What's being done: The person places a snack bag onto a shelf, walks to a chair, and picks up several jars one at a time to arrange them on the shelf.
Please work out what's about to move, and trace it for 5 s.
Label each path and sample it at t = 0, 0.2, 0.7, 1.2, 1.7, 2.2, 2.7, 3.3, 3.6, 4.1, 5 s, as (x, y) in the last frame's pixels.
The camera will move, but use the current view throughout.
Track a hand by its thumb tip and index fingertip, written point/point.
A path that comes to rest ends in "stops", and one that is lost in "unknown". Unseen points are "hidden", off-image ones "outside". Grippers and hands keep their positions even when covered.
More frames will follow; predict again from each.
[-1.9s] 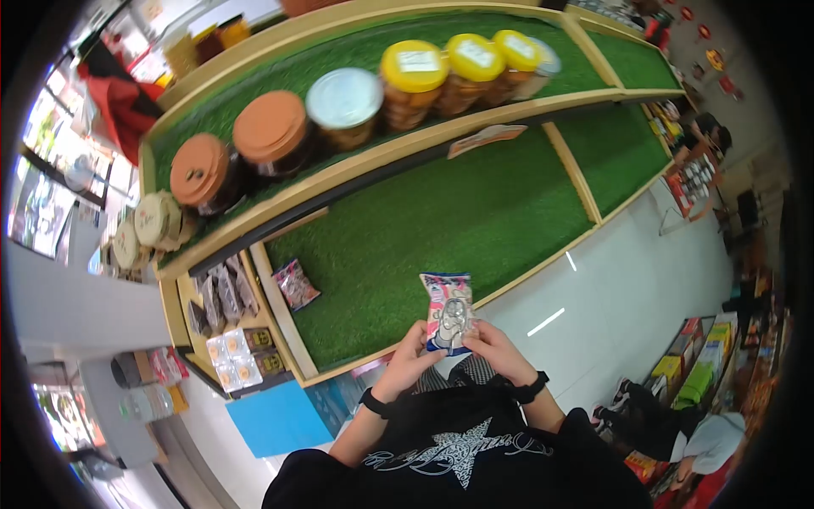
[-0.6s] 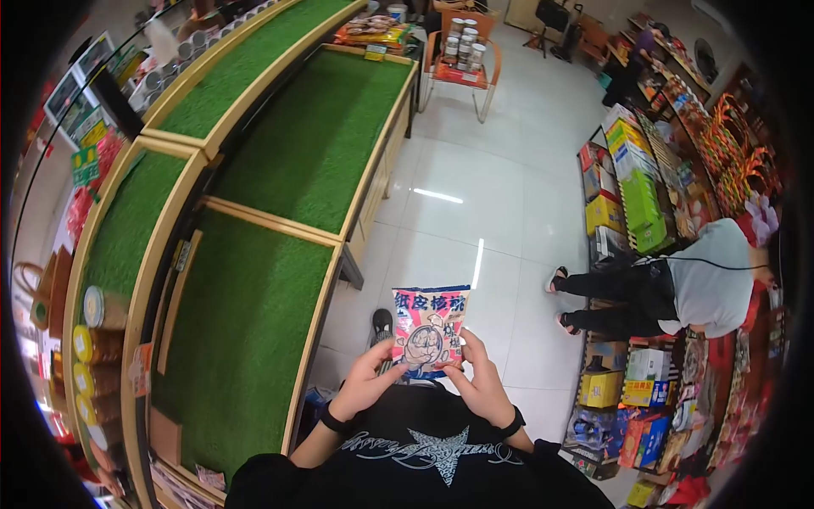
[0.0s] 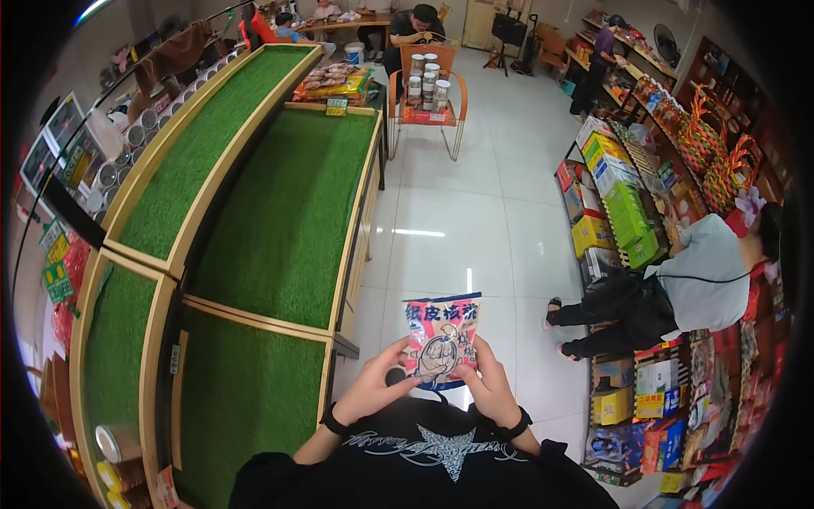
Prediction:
pink and blue walnut snack bag: (440, 340) (433, 297) (454, 177) (482, 128) (457, 85) (429, 65) (424, 46) (426, 40) (403, 31) (369, 30) (347, 45)
left hand: (419, 381)/(411, 340) (417, 355)/(408, 312) (440, 246)/(424, 217) (470, 191)/(454, 167) (450, 138)/(434, 117) (422, 112)/(411, 96) (421, 86)/(406, 75) (428, 75)/(414, 66) (405, 64)/(392, 56) (373, 59)/(360, 53) (356, 66)/(341, 69)
right hand: (458, 366)/(463, 335) (455, 337)/(456, 310) (468, 240)/(470, 211) (500, 186)/(495, 164) (477, 136)/(474, 121) (448, 109)/(446, 98) (443, 81)/(436, 69) (446, 70)/(438, 62) (422, 58)/(415, 51) (387, 54)/(379, 50) (358, 59)/(349, 61)

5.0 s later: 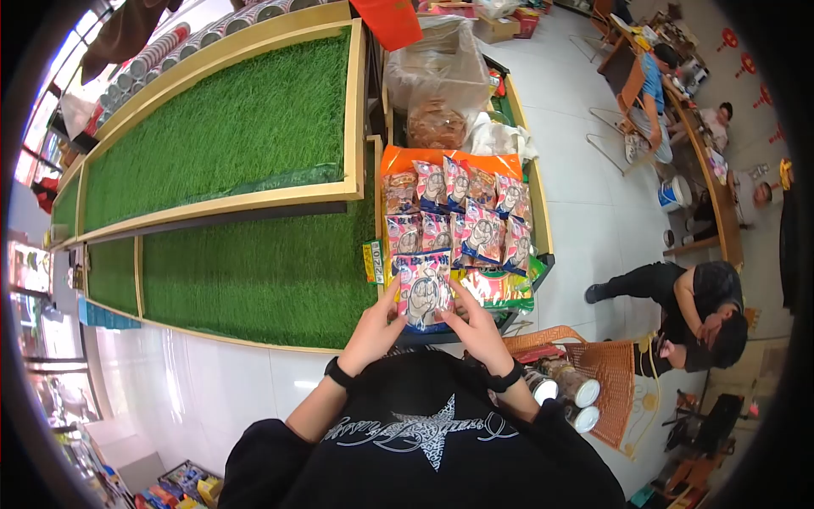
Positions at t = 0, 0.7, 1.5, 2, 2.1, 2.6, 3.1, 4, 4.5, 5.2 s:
pink and blue walnut snack bag: (424, 290) (447, 226) (405, 251) hidden hidden hidden hidden hidden hidden hidden
left hand: (405, 318)/(396, 274) (429, 253)/(418, 226) (320, 360)/(315, 345) (226, 457)/(219, 447) (222, 471)/(214, 463) (229, 488)/(223, 483) (157, 439)/(153, 434) (114, 414)/(110, 409) (113, 420)/(111, 416) (88, 383)/(86, 380)
right hand: (444, 315)/(451, 281) (464, 269)/(470, 246) (360, 320)/(353, 313) (243, 412)/(237, 407) (229, 429)/(224, 425) (201, 443)/(199, 441) (144, 383)/(144, 382) (115, 380)/(116, 380) (111, 391)/(111, 391) (84, 352)/(86, 352)

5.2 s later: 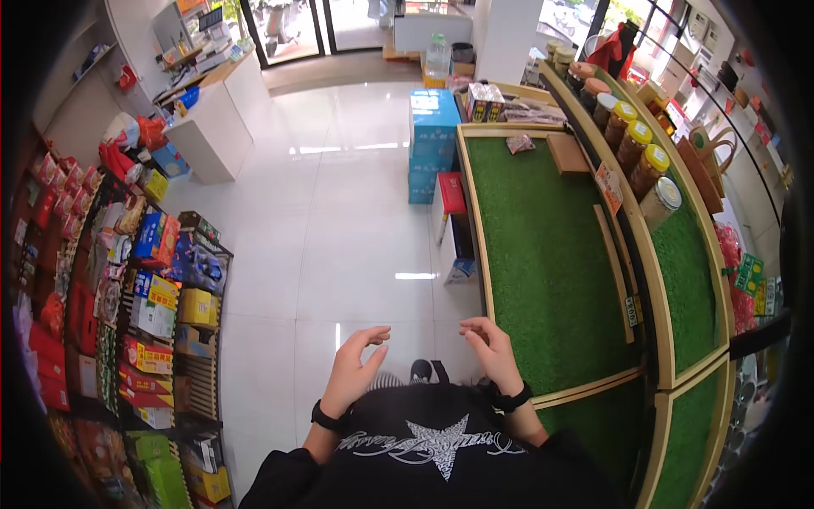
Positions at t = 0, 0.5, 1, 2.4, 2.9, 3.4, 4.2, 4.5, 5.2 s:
pink and blue walnut snack bag: (520, 144) (520, 144) (520, 144) (520, 144) (520, 144) (522, 143) (472, 154) (486, 160) (421, 254)
left hand: (382, 350)/(386, 330) (371, 241)/(375, 227) (346, 172)/(353, 162) (452, 88)/(458, 85) (474, 96)/(479, 101) (510, 139)/(512, 144) (459, 154)/(469, 161) (471, 158)/(480, 166) (409, 242)/(414, 258)
right hand: (467, 335)/(462, 327) (444, 258)/(440, 253) (410, 182)/(409, 178) (490, 114)/(490, 114) (489, 121)/(494, 124) (511, 147)/(523, 162) (464, 157)/(466, 166) (473, 161)/(477, 170) (401, 234)/(394, 253)

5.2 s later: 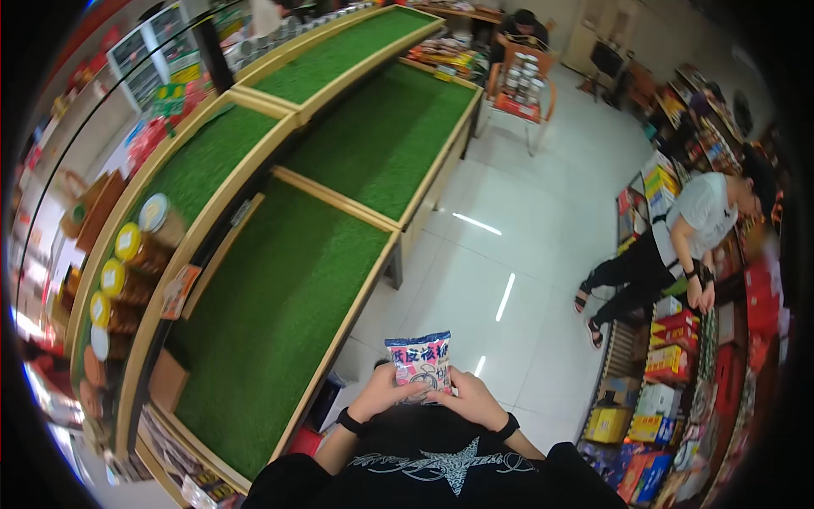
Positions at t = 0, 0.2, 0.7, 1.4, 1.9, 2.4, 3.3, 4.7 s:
pink and blue walnut snack bag: (420, 365) (435, 349) (414, 239) (465, 172) (516, 153) (520, 130) (501, 95) (511, 60)
left hand: (421, 386)/(420, 373) (432, 365)/(435, 351) (413, 251)/(421, 239) (468, 187)/(465, 190) (519, 159)/(518, 164) (518, 126)/(511, 135) (501, 82)/(501, 90) (512, 50)/(511, 53)
right hand: (429, 394)/(441, 383) (435, 382)/(452, 374) (419, 266)/(435, 263) (474, 183)/(479, 184) (524, 158)/(524, 159) (525, 129)/(524, 132) (510, 91)/(511, 94) (516, 54)/(515, 56)

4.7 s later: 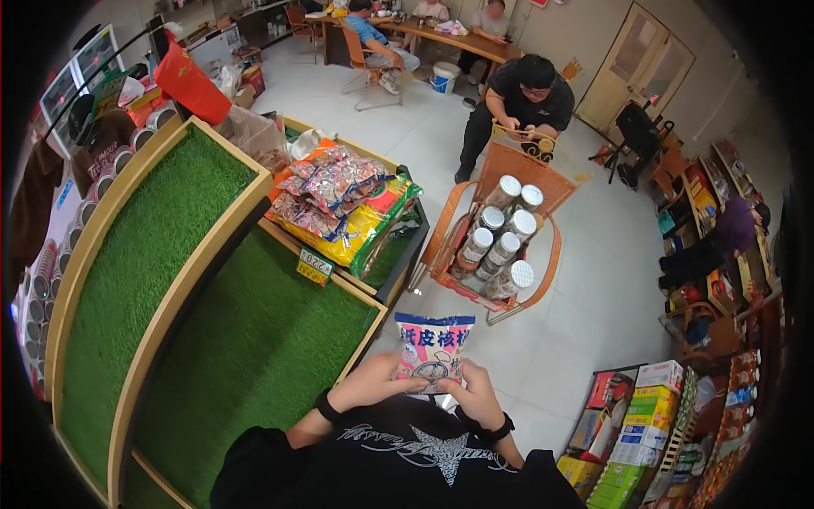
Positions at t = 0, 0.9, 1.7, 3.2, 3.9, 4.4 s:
pink and blue walnut snack bag: (431, 352) (357, 248) (333, 175) stops
left hand: (423, 386)/(424, 368) (372, 254)/(362, 252) (341, 182)/(326, 176) (379, 294)/(376, 285) (503, 271)/(498, 265) (516, 284)/(510, 283)
right hand: (437, 383)/(437, 371) (389, 223)/(378, 209) (357, 171)/(350, 157) (447, 291)/(442, 288) (552, 277)/(547, 274) (531, 291)/(540, 279)

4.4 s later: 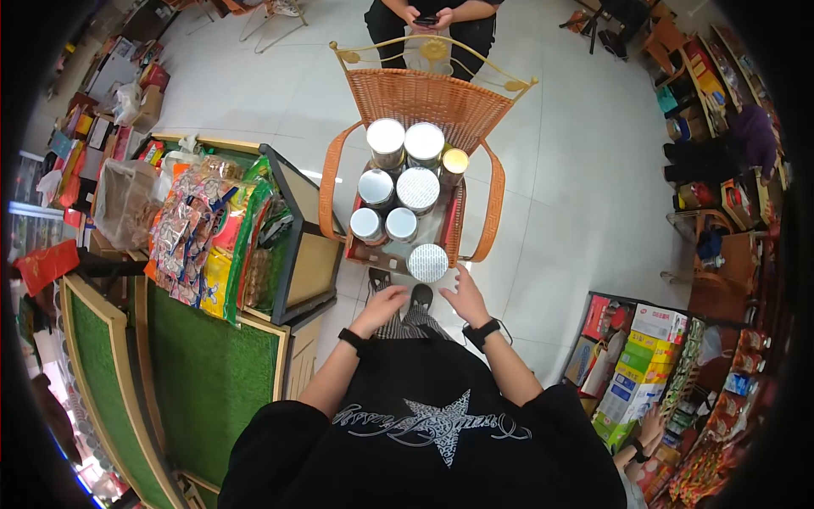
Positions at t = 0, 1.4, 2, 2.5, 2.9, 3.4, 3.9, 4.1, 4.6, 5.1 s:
clear jar with patterned silver lid: (427, 263) (419, 285) (293, 356) (137, 392) (80, 355) (96, 338) stops
left hand: (407, 298)/(406, 287) (421, 330)/(388, 271) (317, 387)/(272, 349) (164, 399)/(130, 398) (102, 360)/(78, 370) (114, 350)/(92, 350) (170, 385)/(161, 375) (199, 371)/(194, 358) (288, 288)/(292, 268) (400, 207)/(402, 190)
right hand: (440, 292)/(458, 264) (426, 319)/(436, 242) (312, 379)/(291, 320) (155, 411)/(123, 370) (88, 362)/(69, 332) (101, 339)/(86, 310) (207, 327)/(202, 314) (258, 315)/(253, 303) (401, 258)/(399, 245) (428, 212)/(438, 193)

